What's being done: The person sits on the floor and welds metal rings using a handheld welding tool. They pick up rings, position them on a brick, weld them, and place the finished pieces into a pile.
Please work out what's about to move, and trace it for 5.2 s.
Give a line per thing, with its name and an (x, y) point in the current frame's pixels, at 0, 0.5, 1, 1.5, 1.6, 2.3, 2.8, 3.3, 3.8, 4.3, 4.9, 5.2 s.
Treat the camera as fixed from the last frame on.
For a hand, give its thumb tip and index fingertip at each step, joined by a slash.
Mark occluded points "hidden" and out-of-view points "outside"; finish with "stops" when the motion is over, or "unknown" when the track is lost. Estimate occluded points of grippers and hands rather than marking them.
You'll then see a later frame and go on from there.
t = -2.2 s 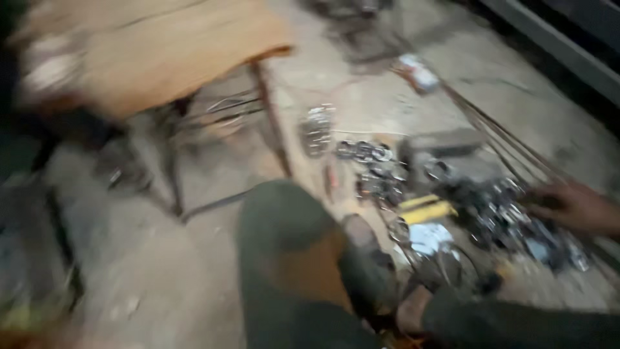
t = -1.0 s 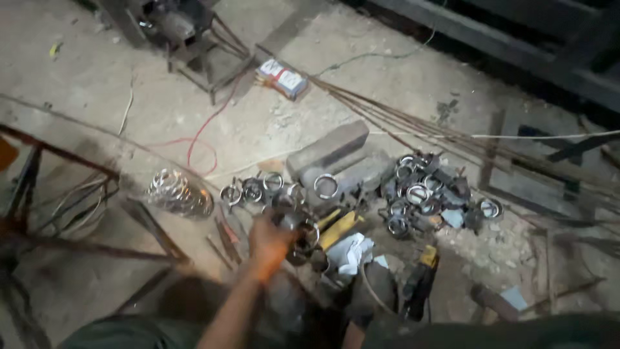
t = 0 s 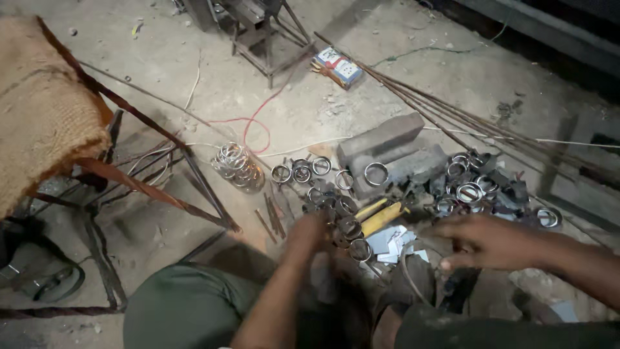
steel ring on metal collar: (360, 250) (360, 250) (360, 250) (360, 250) (360, 250) (360, 250) (360, 250) (289, 214) (287, 206) (284, 196) stops
left hand: (333, 229)/(328, 220) (318, 214)/(320, 201) (324, 225)/(321, 221) (364, 259)/(372, 253) (358, 259)/(365, 251) (341, 229)/(334, 229) (345, 236)/(338, 236) (319, 220)/(306, 211) (311, 221)/(303, 221) (299, 220)/(296, 216) (332, 234)/(325, 225) (327, 231)/(325, 225)
right hand: (444, 267)/(418, 233) (451, 274)/(425, 241) (459, 262)/(442, 232) (465, 269)/(449, 238) (466, 268)/(449, 238) (468, 269)/(446, 240) (467, 275)/(447, 245) (468, 275)/(445, 243) (467, 271)/(444, 241) (463, 272)/(445, 242) (464, 273)/(446, 243) (461, 272)/(441, 241)

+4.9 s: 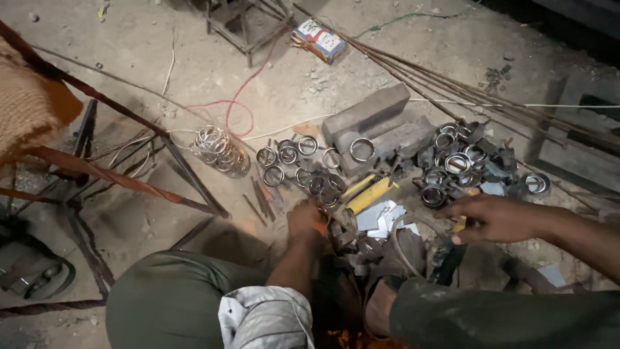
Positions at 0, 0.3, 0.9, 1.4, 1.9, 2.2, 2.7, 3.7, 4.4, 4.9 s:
short metal pipe collar with ring rim: hidden hidden hidden hidden hidden hidden (320, 169) (201, 147) (198, 144) (192, 149)
left hand: (323, 211)/(317, 203) (319, 209)/(317, 204) (316, 209)/(313, 203) (314, 207)/(311, 203) (330, 216)/(309, 205) (327, 209)/(306, 204) (331, 182)/(317, 163) (222, 151)/(190, 124) (218, 150)/(188, 124) (214, 156)/(181, 124)
right hand: (453, 242)/(436, 214) (450, 241)/(431, 212) (456, 242)/(436, 215) (454, 241)/(435, 214) (460, 244)/(443, 218) (464, 241)/(445, 215) (381, 225)/(378, 215) (278, 225)/(282, 219) (268, 203)/(272, 201) (265, 214)/(268, 203)

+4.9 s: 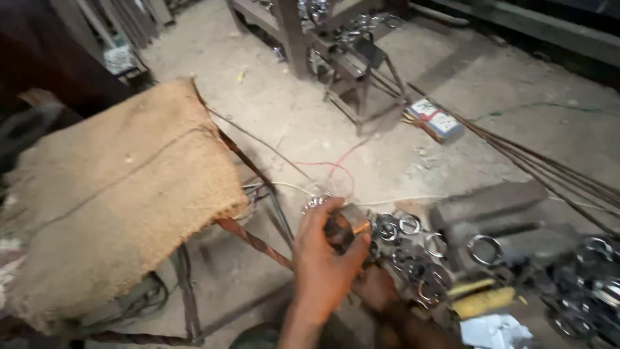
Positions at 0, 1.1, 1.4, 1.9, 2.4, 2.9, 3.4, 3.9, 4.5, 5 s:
short metal pipe collar with ring rim: (346, 227) (457, 287) (448, 277) (448, 279) (464, 286) (462, 294) (454, 291) (456, 285) (413, 253) (416, 258)
short rusty metal rod: hidden (510, 295) (506, 308) (507, 309) (498, 321) (482, 330) (476, 324) (469, 319) (439, 281) (443, 289)
left hand: (363, 236)/(341, 204) (474, 320)/(465, 256) (461, 286)/(456, 260) (473, 300)/(456, 261) (475, 311)/(462, 265) (474, 318)/(459, 266) (471, 310)/(454, 278) (464, 296)/(450, 263) (425, 262)/(408, 236) (426, 267)/(408, 240)
right hand: (350, 286)/(353, 274) (566, 325)/(549, 316) (563, 333)/(550, 323) (562, 336)/(554, 321) (533, 343)/(515, 330) outside/(482, 338) outside/(477, 331) (492, 344)/(475, 325) (539, 302)/(523, 288) (523, 304)/(508, 295)

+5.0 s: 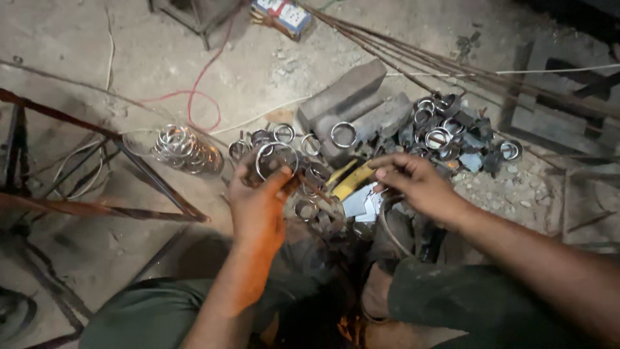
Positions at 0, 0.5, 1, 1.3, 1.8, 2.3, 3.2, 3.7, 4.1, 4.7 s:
short metal pipe collar with ring rim: (276, 165) (265, 164) (284, 167) (287, 162) (293, 154) (308, 153) (304, 147) (297, 145) (307, 150) (308, 150)
short rusty metal rod: (308, 187) (303, 189) (313, 188) (315, 186) (319, 181) (337, 182) (335, 169) (325, 170) stops
shiny steel ring: hidden hidden hidden (141, 89) (252, 100) (307, 148) (304, 140) (298, 139) (308, 144) (308, 144)
left hand: (286, 171)/(265, 148) (272, 167)/(249, 148) (288, 168)/(275, 150) (283, 160)/(278, 151) (299, 160)/(282, 137) (324, 163)/(303, 130) (314, 160)/(293, 123) (298, 152)/(297, 128) (290, 146)/(301, 127) (290, 148)/(299, 125)
right hand: (380, 174)/(370, 169) (382, 173)/(382, 164) (175, 121)/(167, 111) (157, 126)/(151, 128) (261, 94)/(264, 86) (324, 145)/(324, 133) (341, 171)/(336, 167) (336, 188)/(325, 172) (341, 183)/(327, 171) (342, 180)/(329, 170)

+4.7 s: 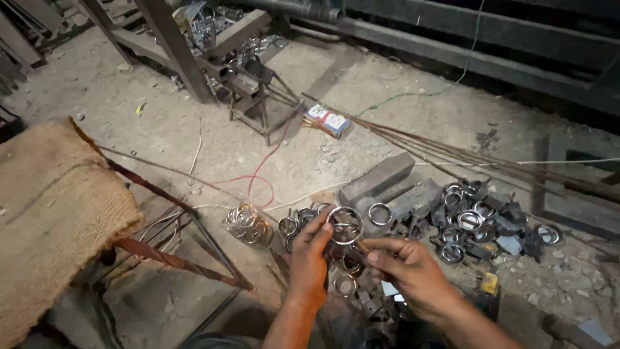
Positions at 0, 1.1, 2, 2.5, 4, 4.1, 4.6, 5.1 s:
short metal pipe collar with ring rim: (344, 230) (356, 238) (308, 228) (316, 223) (332, 220) stops
short rusty metal rod: (361, 245) (363, 242) hidden hidden (343, 226) (345, 226) (345, 226) (336, 223)
shiny steel ring: (344, 225) (357, 235) (310, 223) (316, 219) (332, 217) stops
left hand: (330, 227)/(337, 209) (345, 241)/(341, 219) (305, 235)/(290, 220) (312, 225)/(301, 212) (323, 225)/(314, 211) stops
right hand: (373, 256)/(362, 247) (371, 253)/(374, 236) (373, 237)/(370, 208) (326, 284)/(319, 263) (356, 227)/(356, 223) (356, 227)/(356, 223) (355, 229)/(355, 229) (350, 240)/(359, 201)

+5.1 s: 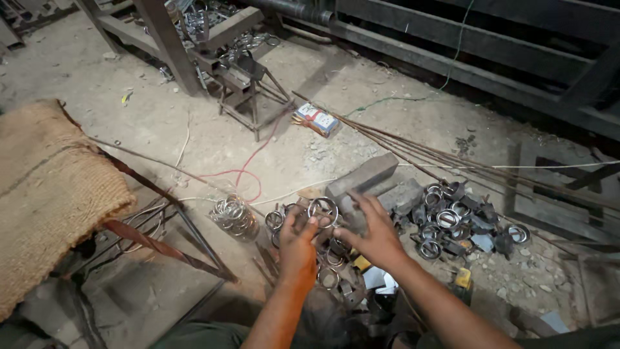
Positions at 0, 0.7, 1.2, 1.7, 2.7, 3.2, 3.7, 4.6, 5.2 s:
short metal pipe collar with ring rim: (322, 215) (339, 216) (350, 227) (351, 227) (360, 230) stops
short rusty metal rod: (325, 217) (333, 222) (339, 226) (339, 224) (350, 229) stops
shiny steel ring: (323, 212) (339, 212) (349, 224) (351, 225) (360, 228) stops
left hand: (314, 219)/(306, 205) (332, 223)/(328, 208) (336, 219)/(327, 206) (335, 225)/(336, 217) (344, 240)/(341, 221) stops
right hand: (338, 234)/(348, 196) (345, 234)/(354, 202) (355, 243)/(355, 208) (360, 243)/(354, 209) (370, 250)/(361, 212) stops

